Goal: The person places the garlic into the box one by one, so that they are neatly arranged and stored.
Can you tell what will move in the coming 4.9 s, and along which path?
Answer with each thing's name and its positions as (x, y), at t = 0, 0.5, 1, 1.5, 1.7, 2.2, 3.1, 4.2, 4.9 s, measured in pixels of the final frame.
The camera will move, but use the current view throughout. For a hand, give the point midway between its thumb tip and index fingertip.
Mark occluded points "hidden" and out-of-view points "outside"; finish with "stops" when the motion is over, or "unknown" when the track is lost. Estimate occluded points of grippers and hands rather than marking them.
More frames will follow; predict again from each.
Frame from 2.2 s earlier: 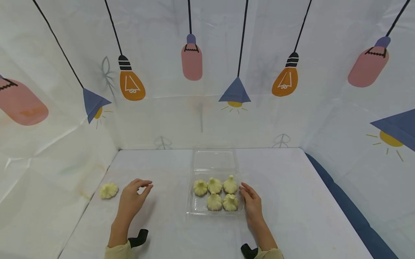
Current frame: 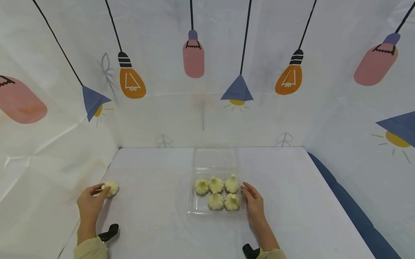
garlic bulb: (111, 189) (120, 188) (136, 188) (148, 191) (153, 192) (167, 189) (191, 190) (202, 196) (202, 200)
left hand: (103, 188) (112, 186) (129, 187) (142, 188) (148, 189) (164, 187) (191, 188) (202, 194) (204, 198)

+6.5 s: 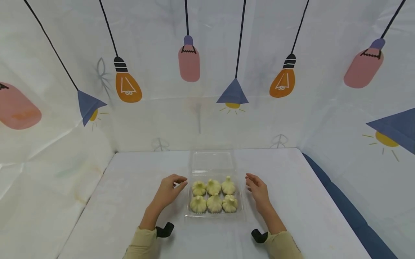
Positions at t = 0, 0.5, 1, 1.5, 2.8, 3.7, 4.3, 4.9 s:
left hand: (187, 183) (183, 166) (187, 167) (188, 167) (184, 166) (181, 168) (182, 178) (182, 182)
right hand: (248, 178) (245, 160) (241, 161) (238, 164) (238, 158) (245, 164) (245, 173) (245, 185)

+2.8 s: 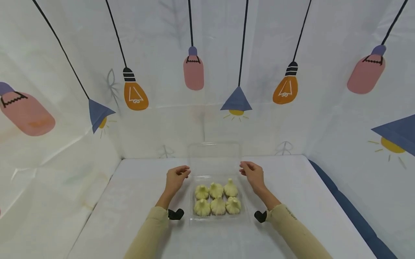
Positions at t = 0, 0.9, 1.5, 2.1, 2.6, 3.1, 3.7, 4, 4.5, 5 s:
garlic bulb: (202, 207) (202, 207) (202, 207) (202, 207) (202, 198) (201, 194) stops
clear plastic hinged box: (217, 189) (217, 192) (218, 195) (219, 200) (216, 187) stops
left hand: (189, 171) (186, 174) (187, 183) (187, 187) (191, 182) (192, 186) (191, 192) stops
right hand: (242, 164) (249, 170) (249, 178) (249, 190) (246, 183) (244, 186) (243, 190) (244, 191) stops

